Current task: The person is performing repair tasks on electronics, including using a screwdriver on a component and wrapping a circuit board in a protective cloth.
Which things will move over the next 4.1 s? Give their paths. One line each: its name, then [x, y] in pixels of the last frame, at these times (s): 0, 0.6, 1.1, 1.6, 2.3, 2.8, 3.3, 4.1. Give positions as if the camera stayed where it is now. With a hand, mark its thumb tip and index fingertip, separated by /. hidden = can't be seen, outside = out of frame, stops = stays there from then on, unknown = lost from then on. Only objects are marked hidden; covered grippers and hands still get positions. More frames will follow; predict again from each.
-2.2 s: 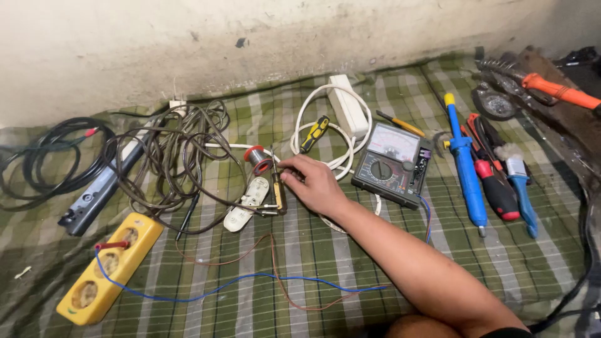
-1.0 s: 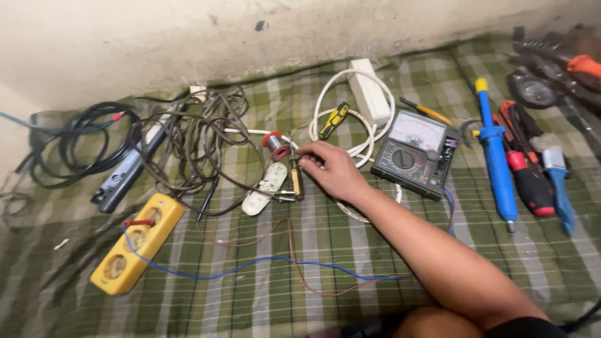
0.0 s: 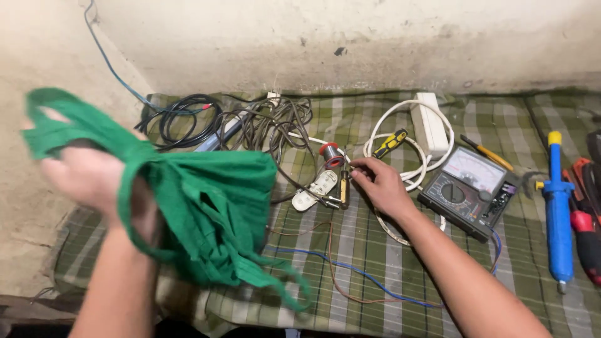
green cloth bag: [193, 197] [194, 229] [250, 240] [258, 264] [257, 252] [265, 240] [273, 237] [269, 234]
left hand: [42, 129]/[56, 113] [30, 119]/[80, 126] [177, 180]/[200, 190] [229, 272]/[228, 276] [253, 250]/[241, 217] [255, 271]/[224, 206] [265, 262]/[257, 218] [263, 277]/[258, 263]
right hand: [356, 177]/[354, 166] [352, 180]/[350, 169] [355, 173]/[348, 165] [275, 221]/[258, 210] [262, 256]/[248, 210] [293, 266]/[288, 226] [307, 261]/[292, 232] [285, 238]/[293, 233]

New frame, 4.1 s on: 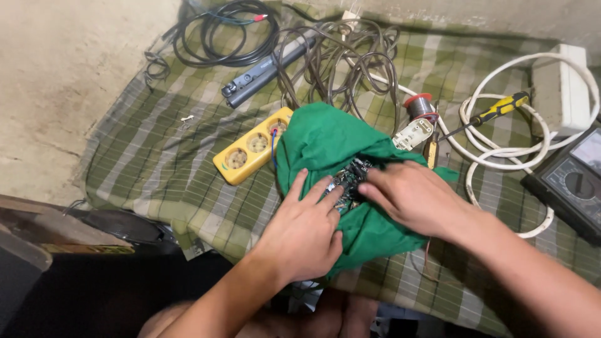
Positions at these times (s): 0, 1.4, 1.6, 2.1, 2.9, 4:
left hand: [338, 235]/[331, 216] [337, 243]/[329, 206] [338, 241]/[328, 207] [339, 241]/[329, 206] [338, 238]/[328, 205] [332, 239]/[320, 206]
right hand: [365, 196]/[373, 192] [366, 199]/[343, 186] [370, 195]/[363, 187] [378, 188]/[373, 178] [376, 185]/[370, 174] [340, 194]/[344, 194]

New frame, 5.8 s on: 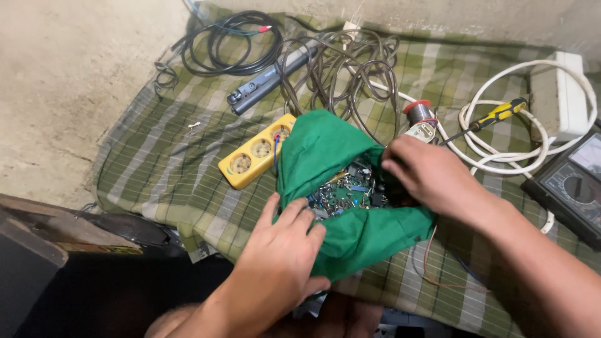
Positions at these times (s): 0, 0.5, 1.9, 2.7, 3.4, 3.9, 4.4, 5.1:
green cloth bag: [347, 192] [347, 194] [185, 126] stops
two-pin plug with brown cord: hidden hidden [407, 174] [409, 165] [409, 162] [417, 155] stops
left hand: [322, 280]/[317, 233] [309, 226]/[315, 213] [246, 30]/[239, 15] [401, 151]/[403, 151] [396, 157]/[406, 151] [406, 147]/[414, 143] [410, 143]/[419, 135] [416, 142]/[419, 145]
right hand: [389, 167]/[391, 161] [392, 155]/[385, 154] [467, 116]/[467, 109] [441, 157]/[436, 150] [423, 166]/[421, 158] [425, 159]/[426, 152] [431, 153]/[431, 145] [431, 150]/[432, 142]

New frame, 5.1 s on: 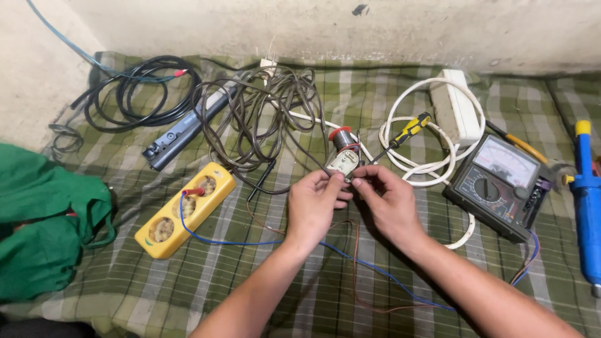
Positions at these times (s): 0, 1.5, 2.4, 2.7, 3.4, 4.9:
white oval socket piece: [343, 164] [343, 164] [343, 164] [343, 164] [343, 164] [337, 186]
two-pin plug with brown cord: [346, 186] [344, 185] [343, 185] [342, 185] [341, 186] [333, 201]
left hand: [339, 178]/[344, 179] [342, 180]/[348, 177] [348, 189]/[348, 183] [346, 192]/[346, 184] [344, 192]/[344, 185] [324, 187]/[310, 193]
right hand: [356, 183]/[355, 175] [353, 187]/[352, 180] [356, 185]/[351, 182] [353, 186]/[351, 182] [349, 185]/[350, 183] [348, 199]/[348, 195]

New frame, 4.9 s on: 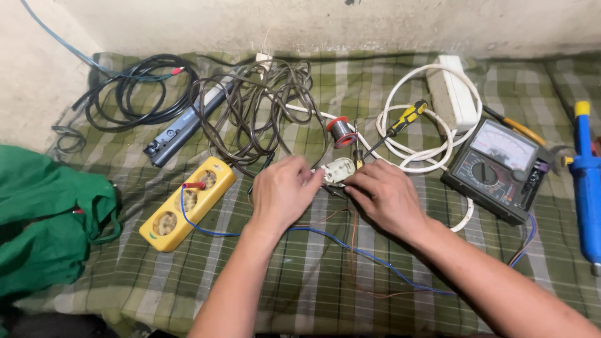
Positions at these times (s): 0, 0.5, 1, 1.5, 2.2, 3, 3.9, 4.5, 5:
two-pin plug with brown cord: [333, 189] [333, 193] [297, 209] [289, 202] [289, 216] [325, 204] [329, 200] stops
left hand: [324, 175]/[310, 181] [318, 184]/[321, 176] [300, 185]/[310, 179] [276, 188]/[281, 181] [274, 207]/[280, 200] [315, 193]/[313, 195] [318, 199]/[317, 200] [322, 201]/[321, 200] [326, 203]/[322, 204]
right hand: [348, 187]/[348, 183] [349, 189]/[347, 185] [350, 194]/[349, 190] [343, 200]/[339, 196] [342, 203]/[338, 196] [344, 209]/[340, 204] [345, 197]/[341, 193] [338, 199]/[336, 195] [341, 203]/[343, 203]

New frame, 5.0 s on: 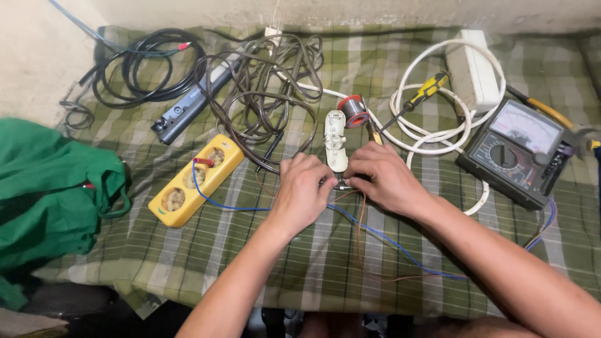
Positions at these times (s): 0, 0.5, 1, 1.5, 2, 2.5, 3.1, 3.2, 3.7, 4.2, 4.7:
yellow and black screwdriver: [425, 91] [425, 91] [425, 91] [425, 91] [425, 91] [425, 91] [401, 85] [385, 106] [375, 121] [373, 145] [366, 147]
tan and brown handled screwdriver: [376, 136] [376, 136] [376, 136] [378, 138] [386, 137] [374, 174] stops
right hand: [350, 182]/[353, 182] [350, 182]/[351, 181] [350, 180]/[352, 174] [377, 154]/[386, 130] [394, 138]/[387, 124] [410, 111]/[417, 101] [396, 107]/[403, 45] [377, 127]/[390, 71] [373, 138]/[378, 92] [370, 164]/[368, 133] [367, 163]/[357, 130]

